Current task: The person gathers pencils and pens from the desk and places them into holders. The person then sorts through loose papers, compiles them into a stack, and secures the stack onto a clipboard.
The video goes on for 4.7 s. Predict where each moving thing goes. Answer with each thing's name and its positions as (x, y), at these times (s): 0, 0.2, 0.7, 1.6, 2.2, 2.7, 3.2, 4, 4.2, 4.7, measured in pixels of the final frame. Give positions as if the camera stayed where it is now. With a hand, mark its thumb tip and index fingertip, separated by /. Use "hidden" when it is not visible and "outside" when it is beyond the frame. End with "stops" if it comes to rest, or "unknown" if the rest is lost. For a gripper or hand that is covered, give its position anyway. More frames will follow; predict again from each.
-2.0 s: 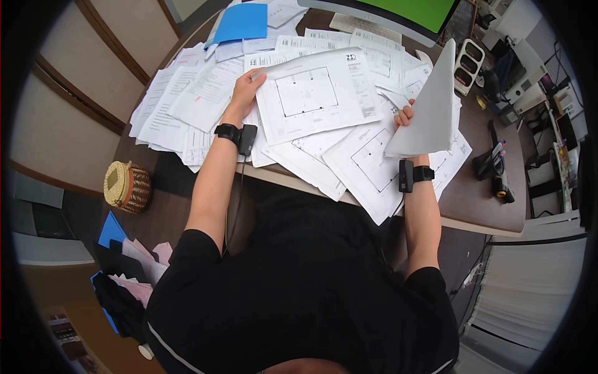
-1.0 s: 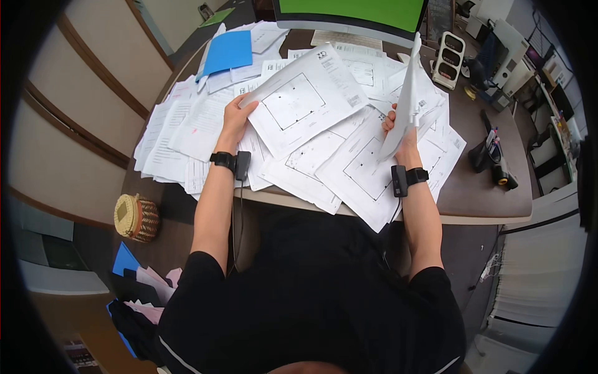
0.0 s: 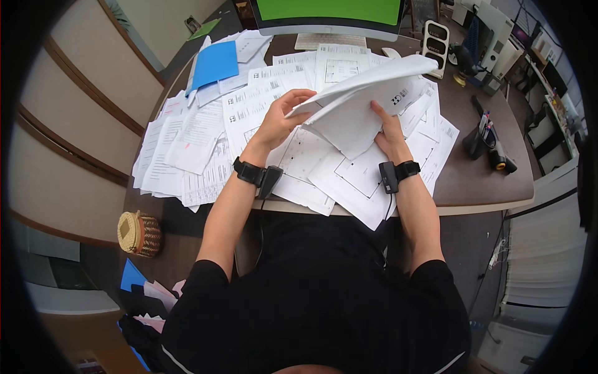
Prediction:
thick stack of white papers: (360, 108) (376, 108) (383, 98) (377, 97) (351, 111) (380, 97) (392, 96) stops
white sheet with detailed floor plan: (341, 67) (341, 67) (341, 67) (310, 92) (295, 107) (303, 116) (307, 133) stops
left hand: (312, 118)/(314, 95) (311, 105)/(322, 93) (329, 93)/(326, 90) (277, 101)/(271, 87) (272, 122)/(278, 118) (270, 122)/(272, 116) (271, 130)/(275, 124) (268, 127)/(274, 119) stops
right hand: (373, 103)/(372, 97) (384, 102)/(381, 98) (384, 107)/(378, 105) (380, 105)/(377, 104) (369, 115)/(369, 108) (388, 108)/(381, 104) (388, 109)/(383, 110) (391, 110)/(379, 105) stops

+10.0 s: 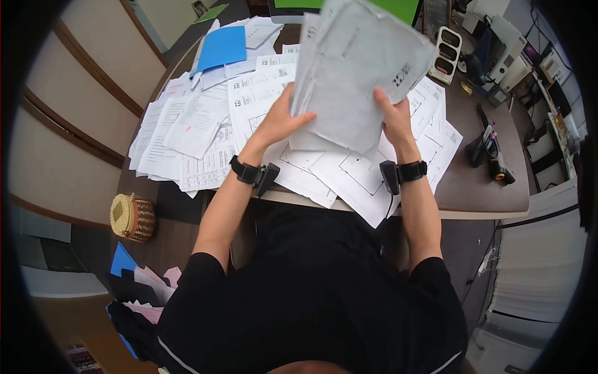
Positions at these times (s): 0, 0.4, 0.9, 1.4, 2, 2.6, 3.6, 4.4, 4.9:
thick stack of white papers: (360, 79) (325, 85) (322, 85) (257, 75) (261, 79) (259, 78) hidden (302, 85) (329, 85)
white floor plan sheet: hidden (409, 95) (409, 95) (409, 95) (407, 95) (365, 72) (354, 78) (376, 88) hidden
left hand: (316, 115)/(304, 85) (302, 110)/(294, 95) (302, 114)/(298, 103) (256, 100)/(253, 92) (254, 106)/(252, 97) (254, 106)/(253, 95) unknown
right hand: (377, 90)/(378, 81) (348, 108)/(364, 79) (342, 107)/(343, 101) (401, 105)/(403, 97) (416, 120)/(425, 125) (372, 110)/(372, 103) (363, 116)/(360, 111) (360, 121)/(355, 113) (358, 123)/(351, 113)

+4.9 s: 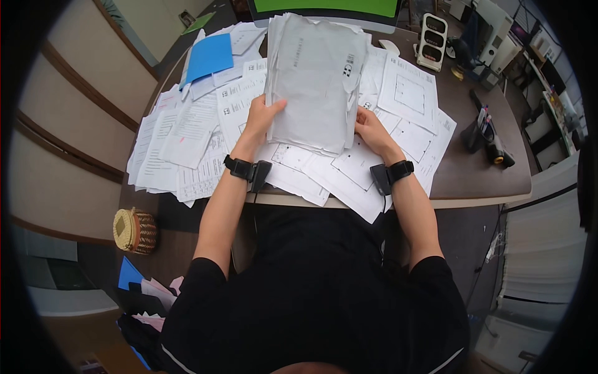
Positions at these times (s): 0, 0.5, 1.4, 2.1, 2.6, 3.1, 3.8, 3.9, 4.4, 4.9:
thick stack of white papers: (313, 84) (307, 84) (254, 91) (258, 93) (258, 94) (256, 94) (256, 94) (258, 94) stops
white floor plan sheet: (409, 92) (409, 92) (409, 92) (408, 89) (414, 74) (387, 71) (359, 78) stops
left hand: (284, 102)/(284, 98) (284, 113)/(281, 107) (246, 114)/(240, 110) (249, 120)/(246, 114) stops
right hand: (346, 120)/(338, 110) (333, 120)/(334, 105) (382, 102)/(388, 97) (420, 107)/(434, 111) (433, 91)/(440, 90) (384, 100)/(385, 91) (363, 107)/(357, 98) stops

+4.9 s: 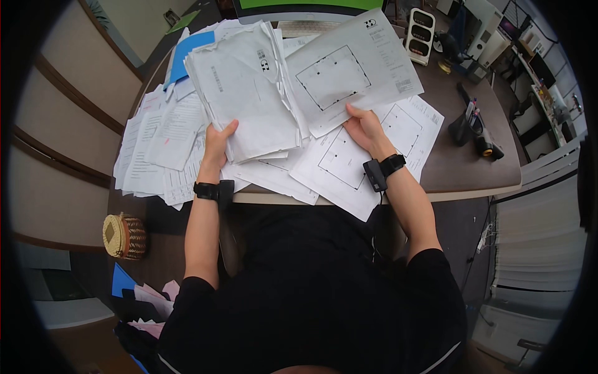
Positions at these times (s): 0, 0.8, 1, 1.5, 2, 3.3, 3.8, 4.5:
thick stack of white papers: (247, 93) (248, 93) (247, 94) (248, 92) (302, 86) (231, 95) (235, 99) (233, 101)
white floor plan sheet: (343, 74) (343, 75) (342, 75) (342, 75) (360, 72) hidden hidden hidden
white floor plan sheet: (402, 131) (402, 131) (402, 131) (402, 131) (402, 131) (399, 130) (401, 132) (347, 88)
left hand: (236, 122)/(233, 114) (236, 122)/(233, 114) (236, 122)/(233, 115) (238, 121)/(234, 113) (274, 107)/(267, 99) (227, 124)/(223, 117) (230, 128)/(227, 120) (229, 128)/(227, 121)

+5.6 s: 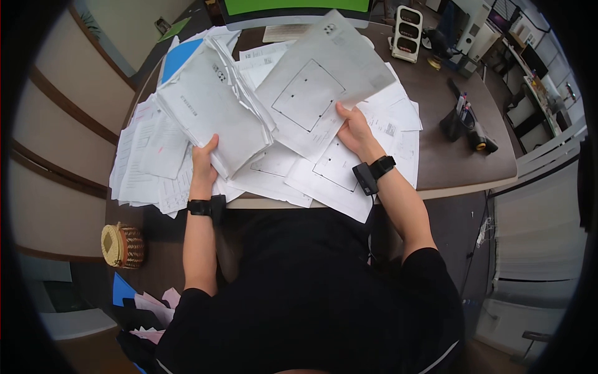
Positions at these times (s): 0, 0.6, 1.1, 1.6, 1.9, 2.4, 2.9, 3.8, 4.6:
thick stack of white papers: (217, 107) (216, 106) (217, 107) (218, 107) (218, 107) (218, 107) (218, 107) (295, 87) (269, 96)
white floor plan sheet: (316, 90) (316, 88) (315, 88) (315, 88) (315, 88) (315, 88) (315, 89) (362, 59) hidden
left hand: (217, 135)/(216, 127) (217, 135)/(215, 128) (217, 136)/(215, 127) (217, 136)/(215, 128) (217, 135)/(215, 128) (217, 136)/(216, 129) (217, 136)/(215, 128) (260, 109)/(258, 105) (251, 127)/(246, 122)
right hand: (338, 102)/(333, 95) (339, 101)/(332, 94) (339, 101)/(331, 93) (338, 102)/(331, 94) (338, 101)/(331, 94) (339, 102)/(331, 94) (339, 101)/(331, 93) (336, 99)/(324, 98) (299, 122)/(301, 102)

